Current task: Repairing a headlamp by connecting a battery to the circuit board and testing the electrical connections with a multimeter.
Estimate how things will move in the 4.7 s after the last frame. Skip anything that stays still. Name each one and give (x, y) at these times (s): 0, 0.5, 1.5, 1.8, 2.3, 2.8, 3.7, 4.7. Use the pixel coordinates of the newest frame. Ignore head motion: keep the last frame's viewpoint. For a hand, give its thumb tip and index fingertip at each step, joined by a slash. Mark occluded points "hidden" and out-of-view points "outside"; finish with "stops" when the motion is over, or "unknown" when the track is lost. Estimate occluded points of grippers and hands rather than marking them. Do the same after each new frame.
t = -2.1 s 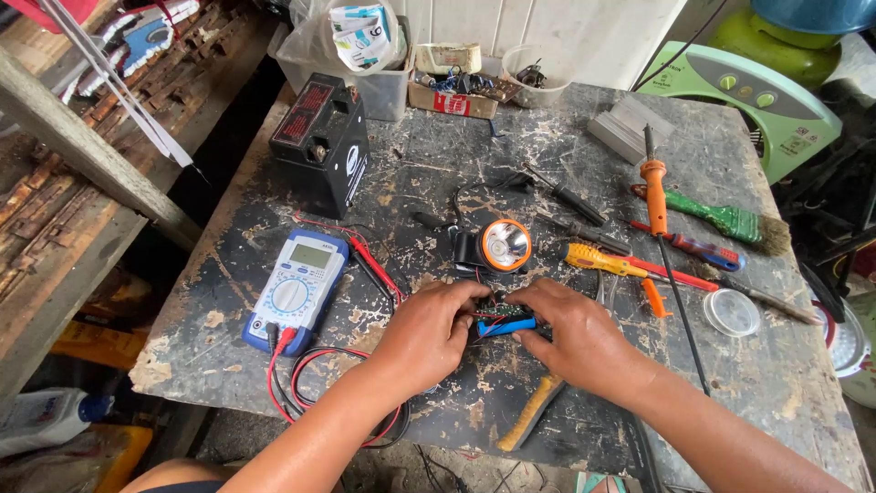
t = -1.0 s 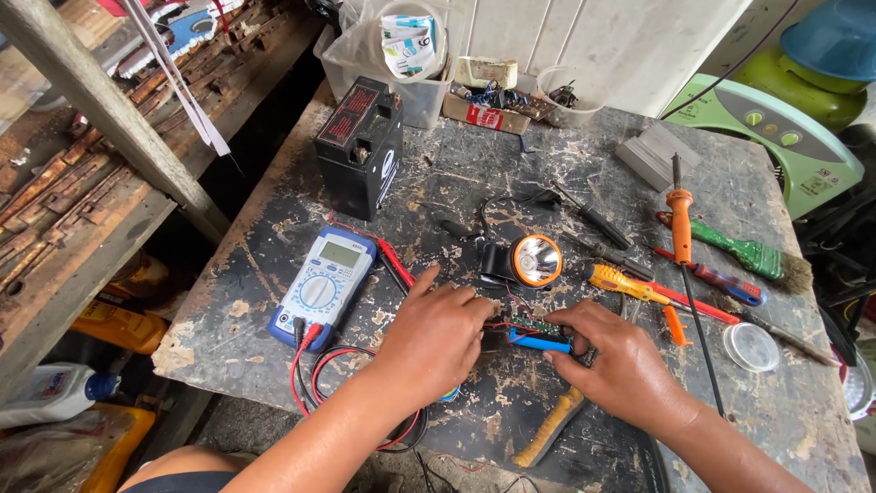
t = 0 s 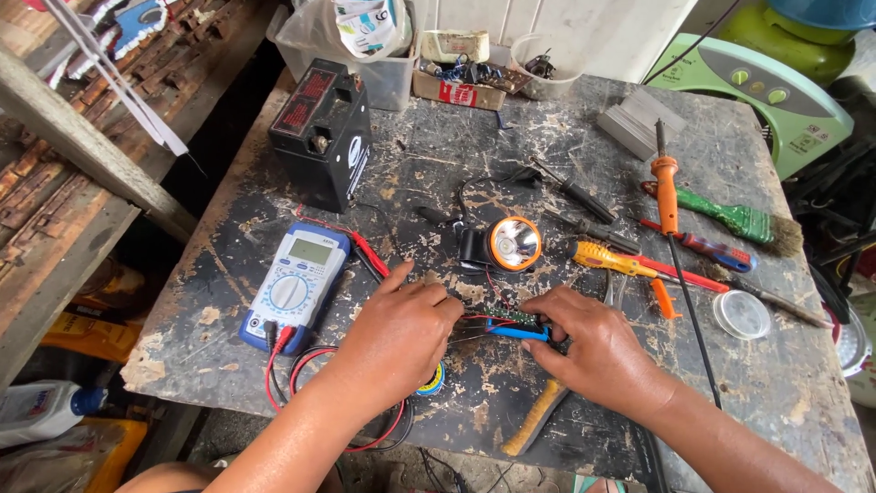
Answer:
left hand: (445, 322)/(443, 330) (448, 332)/(470, 312) (486, 339)/(477, 342) (486, 343)/(481, 342) (485, 345)/(480, 342) (487, 347)/(486, 341) (495, 329)/(493, 307) (495, 335)/(498, 311)

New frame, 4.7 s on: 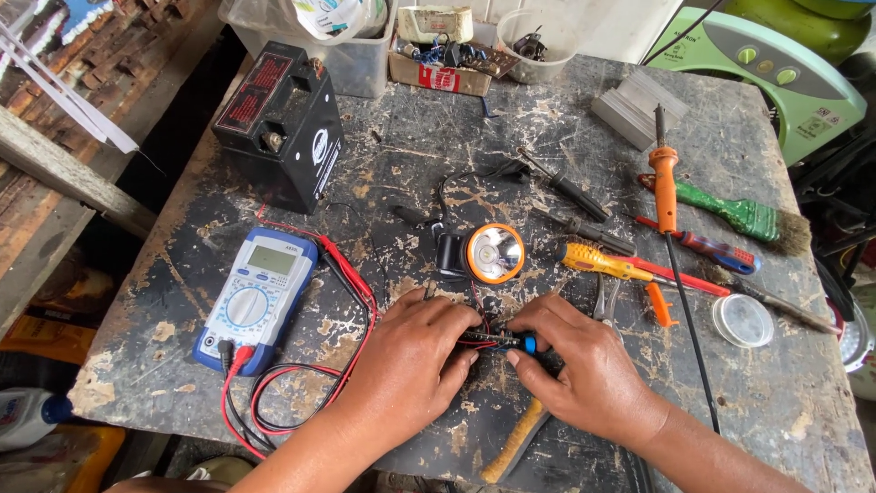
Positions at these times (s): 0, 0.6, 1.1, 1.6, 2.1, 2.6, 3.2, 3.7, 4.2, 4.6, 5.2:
black headlamp with orange rim: (486, 253) (484, 280) (484, 281) (487, 293) (487, 303) (497, 289) stops
left hand: (474, 352)/(477, 326) (475, 364)/(474, 342) (473, 352)/(483, 336) (477, 359)/(482, 338) (460, 333)/(473, 269) (468, 317)/(482, 274) (471, 347)/(477, 329) (474, 356)/(473, 342) (478, 356)/(477, 341) (482, 355)/(478, 350) (480, 361)/(476, 350)

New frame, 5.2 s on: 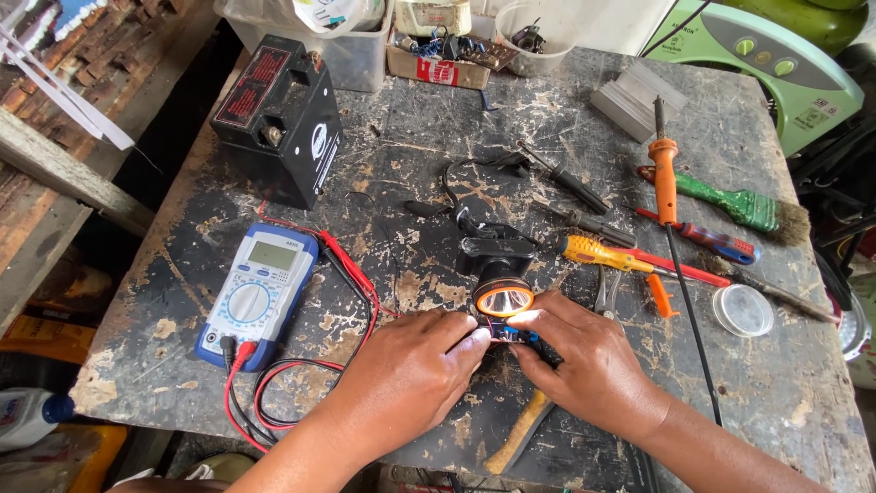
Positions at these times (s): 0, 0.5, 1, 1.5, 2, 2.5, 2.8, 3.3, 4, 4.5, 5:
left hand: (483, 352)/(478, 342) (478, 364)/(484, 341) stops

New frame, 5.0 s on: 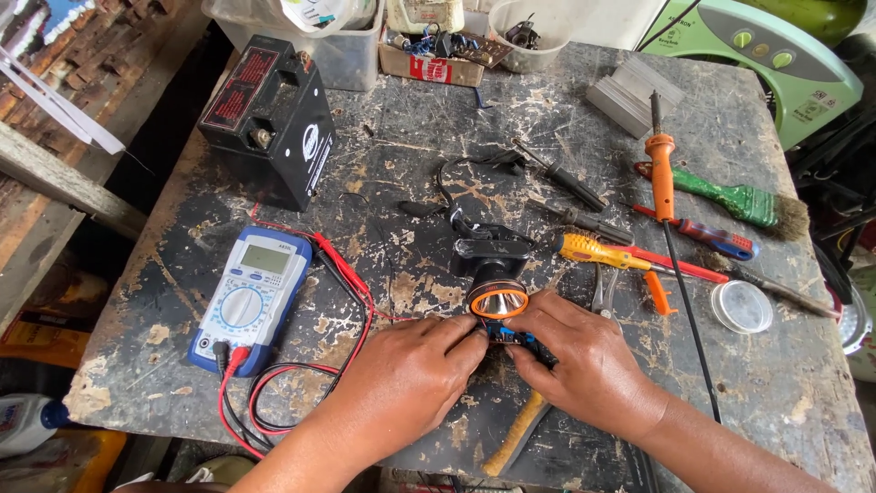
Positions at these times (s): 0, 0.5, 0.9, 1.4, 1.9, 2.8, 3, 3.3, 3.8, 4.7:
left hand: (471, 363)/(473, 347) (472, 362)/(476, 344) (473, 363)/(475, 345) (472, 362)/(474, 343) (471, 365)/(473, 346) (461, 360)/(475, 338) (472, 355)/(472, 346) (461, 352)/(480, 322) stops
right hand: (516, 344)/(509, 323) (515, 343)/(504, 318) (515, 344)/(509, 323) (515, 343)/(508, 322) (515, 343)/(510, 322) (516, 347)/(504, 321) (517, 346)/(504, 319) (514, 346)/(511, 323) (523, 356)/(512, 323) (536, 366)/(523, 346)

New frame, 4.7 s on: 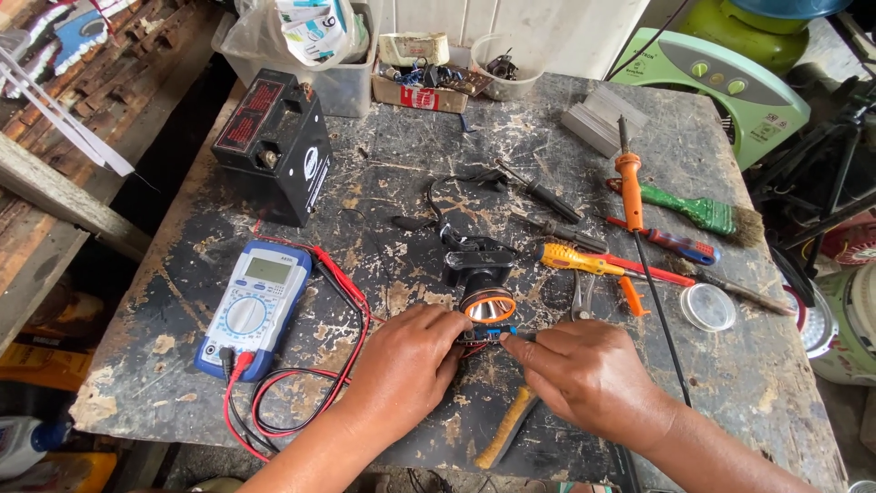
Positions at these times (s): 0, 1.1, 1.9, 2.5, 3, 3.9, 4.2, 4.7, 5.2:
left hand: (449, 357)/(467, 329) (455, 357)/(471, 325) (455, 356)/(471, 326) (455, 354)/(469, 329) (458, 357)/(472, 333) (462, 354)/(463, 347) (468, 355)/(467, 347) (471, 354)/(466, 348) (461, 357)/(465, 347)
right hand: (522, 363)/(509, 344) (520, 363)/(506, 345) (520, 364)/(506, 347) (523, 368)/(508, 346) (524, 377)/(509, 351) (525, 384)/(507, 352) (526, 383)/(507, 352) (527, 381)/(505, 350) (509, 359)/(506, 349)

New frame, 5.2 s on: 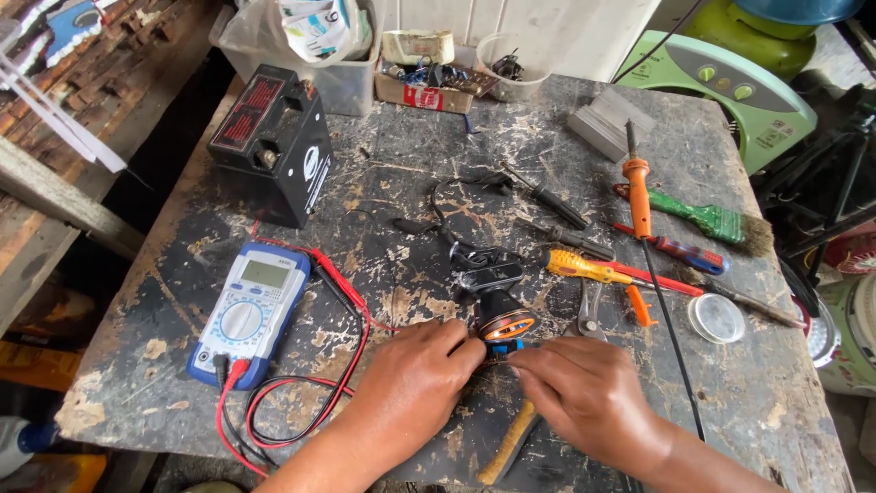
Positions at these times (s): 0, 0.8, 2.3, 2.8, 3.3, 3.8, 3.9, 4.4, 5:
right hand: (515, 373)/(513, 362) (521, 361)/(516, 350) (699, 483)/(639, 379) (626, 402)/(575, 358) (554, 394)/(522, 352) (559, 397)/(520, 355) (558, 399)/(521, 355) (556, 404)/(520, 355) (544, 341)/(533, 313)

